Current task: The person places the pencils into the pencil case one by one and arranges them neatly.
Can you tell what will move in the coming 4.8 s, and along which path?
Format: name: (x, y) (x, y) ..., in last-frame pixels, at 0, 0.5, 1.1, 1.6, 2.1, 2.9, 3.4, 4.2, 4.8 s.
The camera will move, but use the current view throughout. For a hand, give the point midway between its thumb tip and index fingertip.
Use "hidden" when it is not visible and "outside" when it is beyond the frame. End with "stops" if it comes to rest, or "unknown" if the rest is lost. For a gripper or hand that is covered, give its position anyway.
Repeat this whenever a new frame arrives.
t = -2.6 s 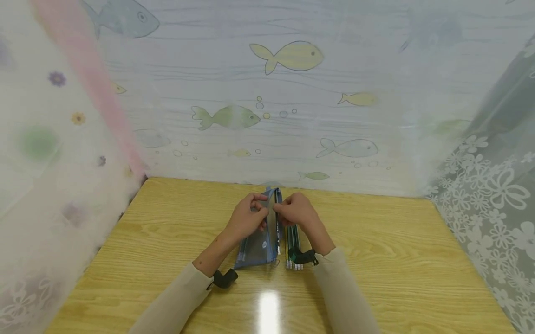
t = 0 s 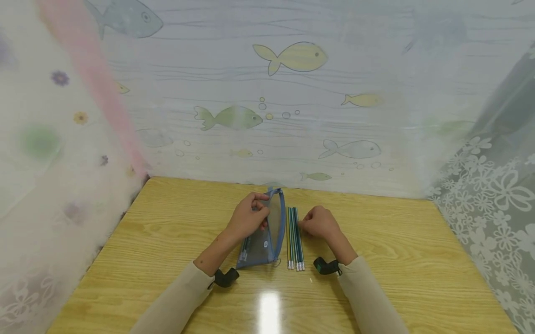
green striped pencil: (299, 239) (304, 239) (306, 239) (306, 237) (297, 231) (284, 225) (278, 225) (272, 224) hidden
right hand: (300, 228) (303, 229) (303, 228) (303, 226) (296, 222) (281, 215) (276, 212) (274, 212) (288, 219)

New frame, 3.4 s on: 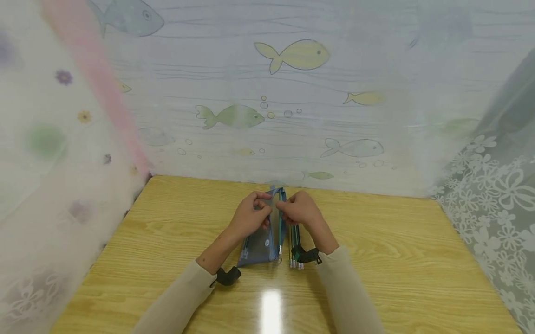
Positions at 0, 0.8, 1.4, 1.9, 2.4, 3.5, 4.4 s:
dark blue striped pencil: (299, 238) (299, 238) (299, 238) (299, 238) (303, 238) (308, 240) (291, 227)
right hand: (278, 211) (276, 211) (290, 218) (301, 228) (303, 231) (305, 231) (291, 221)

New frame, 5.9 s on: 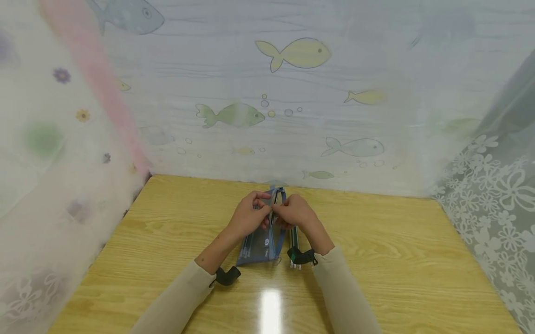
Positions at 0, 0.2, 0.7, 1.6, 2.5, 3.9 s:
right hand: (274, 214) (274, 214) (280, 213) (294, 220) (298, 232) (299, 230)

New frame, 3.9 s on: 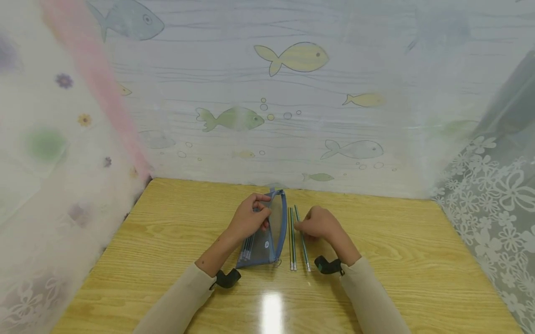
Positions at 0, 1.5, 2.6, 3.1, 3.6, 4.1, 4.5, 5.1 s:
green striped pencil: (303, 238) (278, 223) hidden hidden hidden hidden hidden hidden
right hand: (299, 232) (276, 215) (281, 218) (292, 223) (295, 231) (296, 233) (297, 233) (296, 226)

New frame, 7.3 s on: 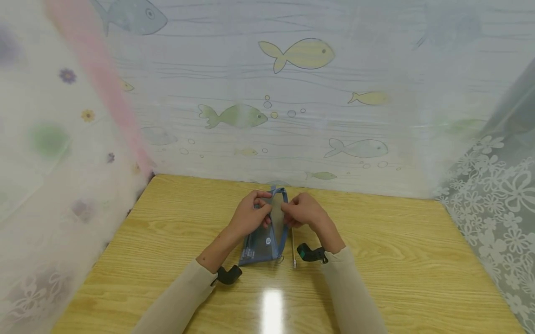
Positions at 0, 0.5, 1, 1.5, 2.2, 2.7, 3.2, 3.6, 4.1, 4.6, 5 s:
yellow striped pencil: (293, 238) (293, 238) (293, 238) (292, 237) (295, 238) (295, 233) (290, 230) (284, 225) (281, 223) stops
right hand: (282, 213) (285, 213) (294, 221) (293, 230) (294, 230) (295, 226) (289, 222) (283, 218) (279, 213) stops

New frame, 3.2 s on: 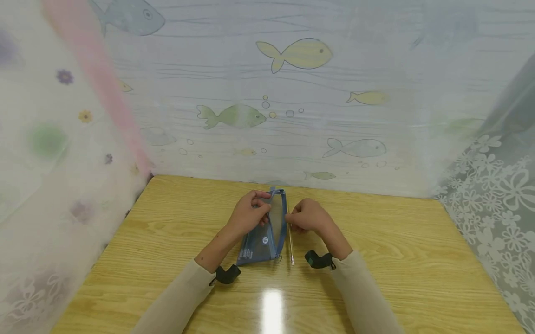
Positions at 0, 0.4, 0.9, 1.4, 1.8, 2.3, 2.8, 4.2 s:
yellow striped pencil: (289, 230) (283, 225) (280, 223) (279, 223) (276, 223) hidden hidden hidden
left hand: (268, 201) (268, 201) (268, 201) (268, 201) (268, 201) (268, 201) (267, 201) (279, 214)
right hand: (288, 222) (282, 218) (278, 213) (276, 213) (275, 213) (279, 215) (281, 208) (317, 215)

